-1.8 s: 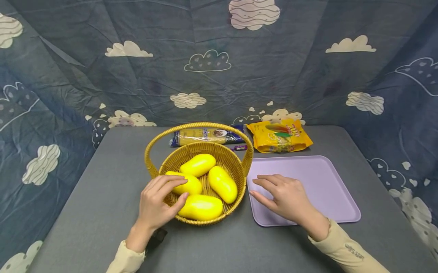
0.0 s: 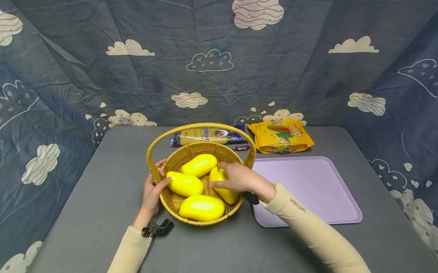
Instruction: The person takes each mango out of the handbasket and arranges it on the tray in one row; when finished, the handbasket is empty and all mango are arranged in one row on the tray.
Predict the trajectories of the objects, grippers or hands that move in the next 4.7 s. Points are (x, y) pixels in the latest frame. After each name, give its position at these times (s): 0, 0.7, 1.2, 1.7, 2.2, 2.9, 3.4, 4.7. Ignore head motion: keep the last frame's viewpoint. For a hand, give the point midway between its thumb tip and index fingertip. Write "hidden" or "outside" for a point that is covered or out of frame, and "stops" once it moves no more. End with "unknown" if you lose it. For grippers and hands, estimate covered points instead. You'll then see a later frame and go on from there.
yellow mango: (224, 186) (224, 186) (222, 186) (221, 185) (217, 180) (211, 175) (213, 175) (265, 182)
right hand: (222, 173) (221, 174) (221, 180) (220, 177) (216, 172) (211, 165) (214, 165) (274, 174)

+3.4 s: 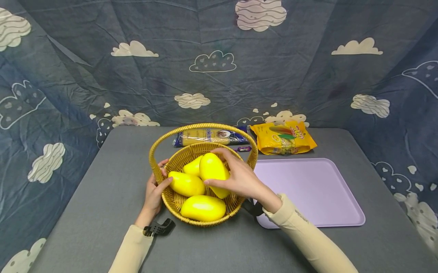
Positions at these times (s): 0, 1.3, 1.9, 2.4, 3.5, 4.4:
yellow mango: (215, 175) (267, 182) (273, 178) (269, 181) (264, 185) (264, 184)
right hand: (216, 166) (275, 174) (279, 166) (274, 167) (267, 171) (268, 170)

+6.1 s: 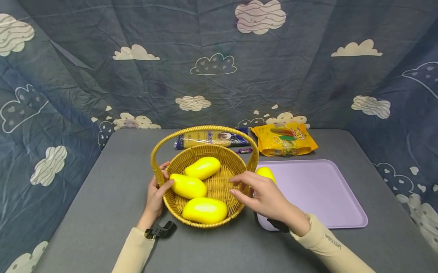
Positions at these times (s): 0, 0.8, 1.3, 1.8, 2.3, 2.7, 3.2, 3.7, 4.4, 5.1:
yellow mango: (205, 210) (205, 210) (205, 210) (205, 211) (205, 211) (207, 211) (209, 209) (207, 203) (205, 195) (204, 183)
right hand: (236, 187) (209, 197) (207, 201) (204, 204) (205, 207) (206, 208) (206, 206) (206, 201) (205, 192) (207, 177)

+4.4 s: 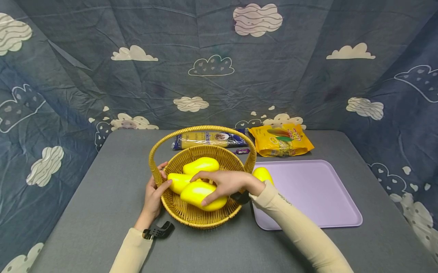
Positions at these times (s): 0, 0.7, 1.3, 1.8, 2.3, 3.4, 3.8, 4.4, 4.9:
yellow mango: (203, 195) (203, 183) (208, 173) (222, 175) (246, 183) (292, 173) (291, 180) (289, 185) (289, 186)
right hand: (203, 192) (205, 177) (212, 167) (227, 171) (250, 180) (298, 165) (296, 170) (294, 176) (294, 177)

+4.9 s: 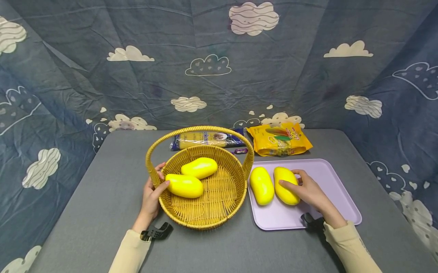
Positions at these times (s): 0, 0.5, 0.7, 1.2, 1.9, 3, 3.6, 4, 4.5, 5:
right hand: (292, 177) (292, 176) (292, 176) (292, 175) (297, 175) (251, 184) (212, 177) (196, 177) (189, 179) (188, 184)

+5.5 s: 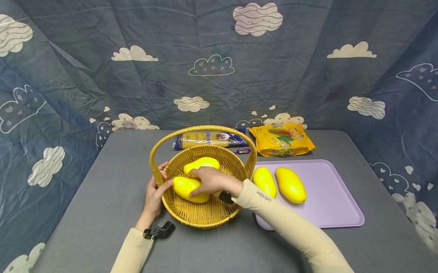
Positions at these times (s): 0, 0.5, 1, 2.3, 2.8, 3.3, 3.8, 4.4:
yellow mango: (191, 190) (193, 190) (196, 190) (202, 178) (217, 181) (240, 182) (265, 182) (294, 173)
right hand: (195, 185) (198, 185) (198, 183) (210, 173) (226, 179) (252, 181) (277, 179) (307, 168)

